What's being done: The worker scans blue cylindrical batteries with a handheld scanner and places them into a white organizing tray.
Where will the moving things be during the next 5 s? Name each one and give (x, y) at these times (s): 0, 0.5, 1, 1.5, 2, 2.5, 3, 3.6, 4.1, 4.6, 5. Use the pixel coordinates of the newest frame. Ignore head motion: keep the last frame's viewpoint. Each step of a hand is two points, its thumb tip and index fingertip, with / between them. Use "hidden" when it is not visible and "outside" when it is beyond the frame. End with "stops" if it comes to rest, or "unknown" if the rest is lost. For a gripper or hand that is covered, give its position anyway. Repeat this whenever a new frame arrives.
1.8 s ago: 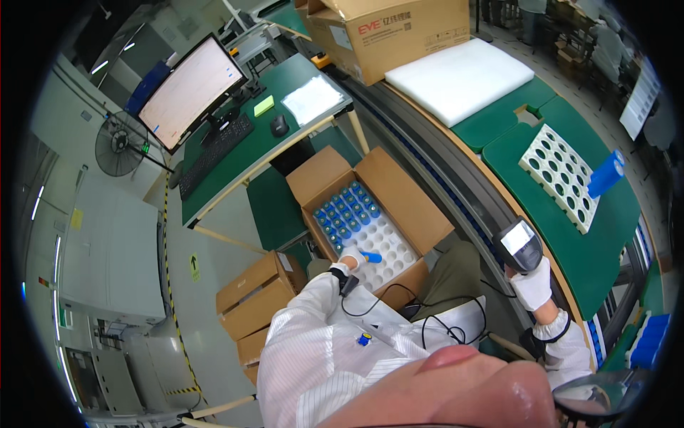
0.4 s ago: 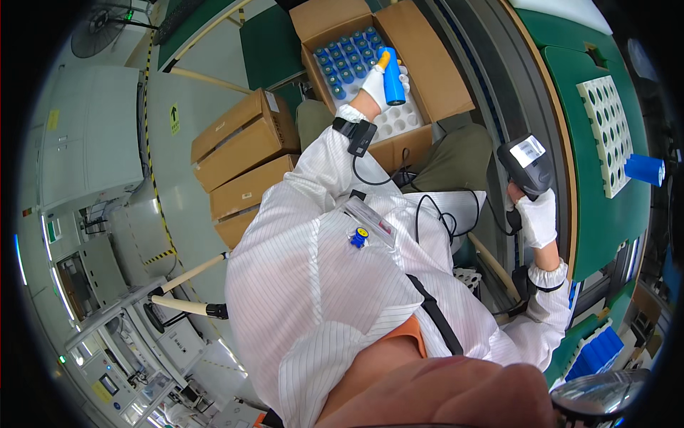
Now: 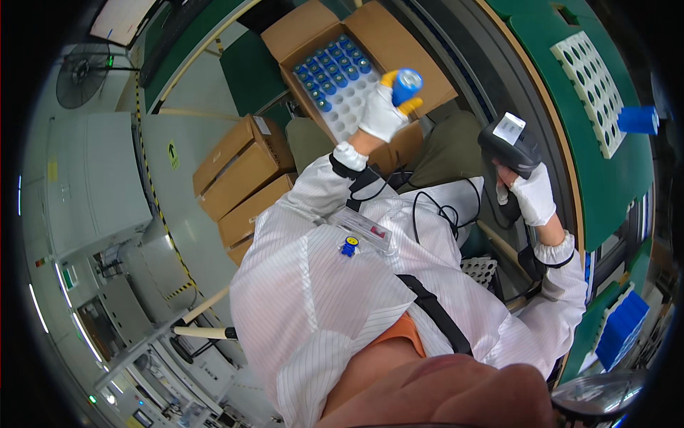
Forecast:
black handheld barcode scanner: (511, 143) (508, 139) (501, 181) (520, 174) (526, 152) (523, 155) (546, 171) (555, 149) (547, 145) (540, 143) (538, 141)
blue cylindrical battery: (405, 88) (448, 116) (606, 106) (634, 130) (629, 127) (636, 129) stops
blue cylindrical battery: (324, 105) (324, 105) hidden hidden hidden hidden hidden (324, 105) (322, 106) (362, 117) (366, 113)
left hand: (418, 99)/(402, 78) (451, 126)/(457, 101) (601, 120)/(612, 93) (637, 142)/(641, 127) (628, 134)/(622, 109) (630, 137)/(623, 112) (421, 56)/(414, 41) (322, 106)/(323, 98) (323, 107)/(317, 99) (358, 116)/(351, 113) (373, 119)/(367, 119)
right hand: (499, 167)/(499, 166) (494, 167)/(493, 163) (490, 208)/(503, 183) (502, 201)/(520, 177) (510, 186)/(522, 167) (504, 187)/(520, 163) (509, 184)/(521, 162) (532, 159)/(534, 148) (528, 157)/(533, 150) (515, 164)/(524, 149) (516, 163)/(522, 149)

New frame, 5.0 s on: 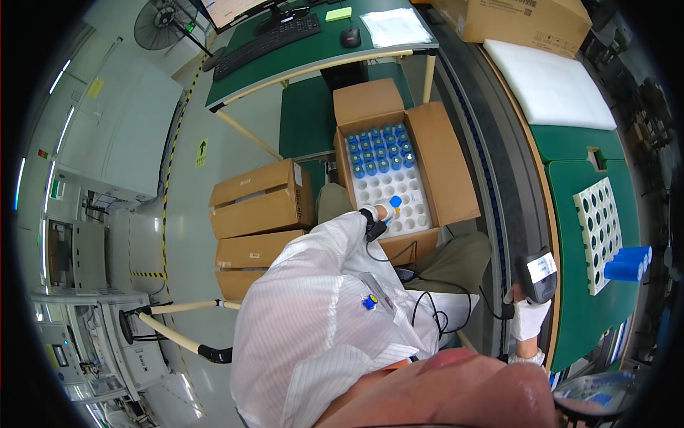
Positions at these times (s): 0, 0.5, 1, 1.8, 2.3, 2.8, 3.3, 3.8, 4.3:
black handheld barcode scanner: (538, 275) (515, 271) (498, 274) (495, 324) (497, 317) (500, 311) (503, 306) (506, 304) (533, 306)
blue cylindrical battery: (394, 203) (436, 194) (458, 236) (607, 262) (616, 280) (621, 278) (624, 280) (616, 280) (616, 280)
left hand: (398, 210)/(392, 209) (443, 208)/(434, 183) (455, 248)/(465, 224) (618, 257)/(619, 240) (611, 285)/(622, 260) (610, 278)/(614, 255) (615, 287)/(616, 262) (588, 279)/(601, 259) (433, 180)/(433, 163)
right hand: (513, 290)/(522, 280) (501, 290)/(498, 284) (482, 297)/(482, 290) (478, 339)/(497, 323) (477, 336)/(497, 319) (480, 330)/(498, 315) (479, 324)/(496, 312) (484, 320)/(502, 311) (502, 310)/(513, 298)

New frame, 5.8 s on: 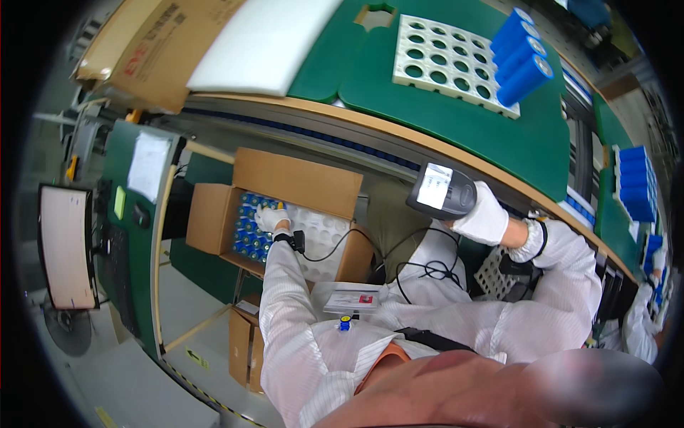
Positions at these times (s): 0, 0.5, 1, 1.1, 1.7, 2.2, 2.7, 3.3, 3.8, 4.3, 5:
black handheld barcode scanner: (441, 192) (429, 195) (410, 244) (414, 247) (412, 245) (444, 273) (448, 265) (444, 262) (459, 243) (461, 185) (462, 209)
blue cylindrical battery: (275, 205) (278, 220) (290, 231) (295, 222) (334, 203) (473, 51) (485, 23) (482, 22) (489, 22) stops
left hand: (274, 207)/(261, 206) (259, 225)/(261, 220) (267, 206)/(277, 221) (267, 197)/(279, 207) (313, 163)/(329, 169) (479, 31)/(456, 2) (496, 24)/outside (492, 21)/outside (295, 135)/(272, 124) (287, 226)/(269, 225) (280, 219)/(269, 217)
right hand: (439, 219)/(437, 199) (434, 222)/(427, 208) (434, 254)/(429, 242) (434, 255)/(431, 241) (431, 254)/(427, 240) (450, 283)/(447, 269) (453, 277)/(453, 258) (452, 274)/(449, 257) (457, 257)/(454, 225) (461, 213)/(461, 189) (453, 226)/(455, 212)

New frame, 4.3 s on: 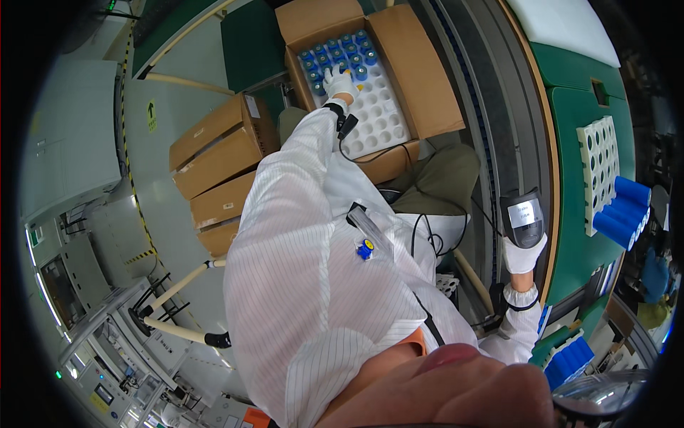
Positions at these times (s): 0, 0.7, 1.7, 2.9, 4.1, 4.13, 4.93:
black handheld barcode scanner: (523, 219) (516, 233) (491, 207) (487, 251) (508, 241) (509, 239) (507, 227)
blue cylindrical battery: (360, 73) (358, 70) (467, 110) (626, 194) stops
left hand: (361, 88)/(348, 71) (361, 77)/(355, 66) (468, 76)/(474, 91) (628, 199)/(636, 178) (357, 76)/(343, 63) (351, 82)/(336, 70) (354, 83)/(339, 76)
right hand: (501, 233)/(521, 221) (499, 233)/(510, 228) (485, 227)/(493, 213) (480, 265)/(499, 252) (489, 250)/(511, 225) (490, 248)/(510, 221) (496, 231)/(504, 221)

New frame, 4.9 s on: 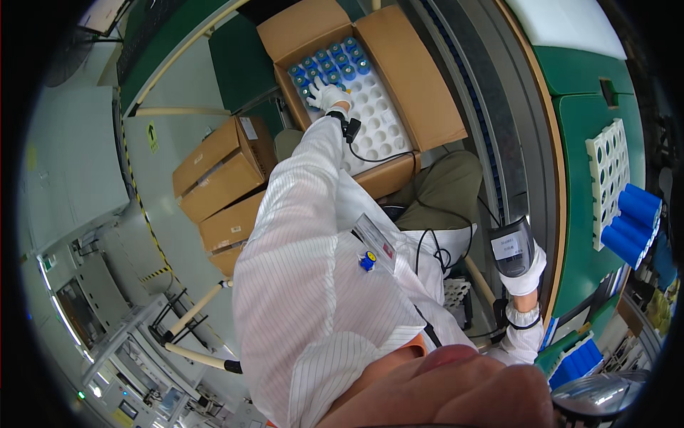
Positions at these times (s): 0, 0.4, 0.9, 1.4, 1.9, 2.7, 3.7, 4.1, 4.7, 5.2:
black handheld barcode scanner: (512, 247) (511, 251) (488, 239) (483, 233) (492, 271) (481, 279) (500, 273) (511, 256) (507, 253) (498, 251)
blue cylindrical battery: (339, 88) (337, 87) (409, 110) (481, 144) (617, 215) (627, 205) hidden hidden hidden hidden
blue cylindrical battery: hidden hidden (327, 97) (327, 97) (327, 97) (327, 97) (327, 97) (327, 97) (326, 96) (344, 94)
left hand: (349, 94)/(333, 88) (335, 89)/(327, 75) (394, 63)/(414, 83) (494, 97)/(496, 121) (623, 214)/(632, 188) (629, 205)/(627, 179) (334, 102)/(318, 87) (331, 107)/(319, 96) (330, 100)/(320, 93) (322, 73)/(330, 72)
right hand: (501, 252)/(509, 241) (500, 255)/(509, 241) (479, 253)/(491, 239) (481, 253)/(491, 243) (482, 283)/(499, 279) (475, 292)/(491, 279) (485, 281)/(501, 262) (494, 260)/(507, 245) (493, 257)/(504, 243) (487, 260)/(497, 245)

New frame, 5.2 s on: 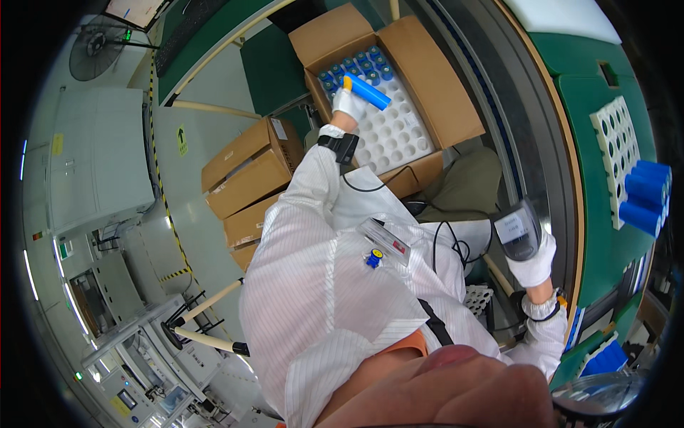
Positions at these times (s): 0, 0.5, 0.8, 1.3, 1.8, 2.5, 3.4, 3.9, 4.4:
black handheld barcode scanner: (516, 230) (501, 211) (498, 213) (498, 244) (494, 247) (494, 243) (526, 243) (506, 220) (515, 242)
blue cylindrical battery: (368, 92) (470, 127) (508, 129) (642, 199) (635, 189) (640, 192) hidden hidden hidden
blue cylindrical battery: hidden (350, 118) hidden hidden hidden hidden (341, 106) (344, 99) (347, 104)
left hand: (347, 75)/(355, 75) (466, 90)/(471, 107) (508, 85)/(511, 102) (638, 208)/(652, 181) (634, 189)/(638, 161) (636, 200)/(635, 166) (344, 117)/(331, 102) (343, 109)/(329, 107) (346, 107)/(336, 98)
right hand: (506, 241)/(515, 224) (497, 233)/(505, 218) (495, 235)/(505, 225) (490, 262)/(504, 244) (490, 264)/(504, 251) (486, 264)/(503, 244) (506, 250)/(521, 227) (503, 234)/(516, 224) (501, 249)/(516, 228)

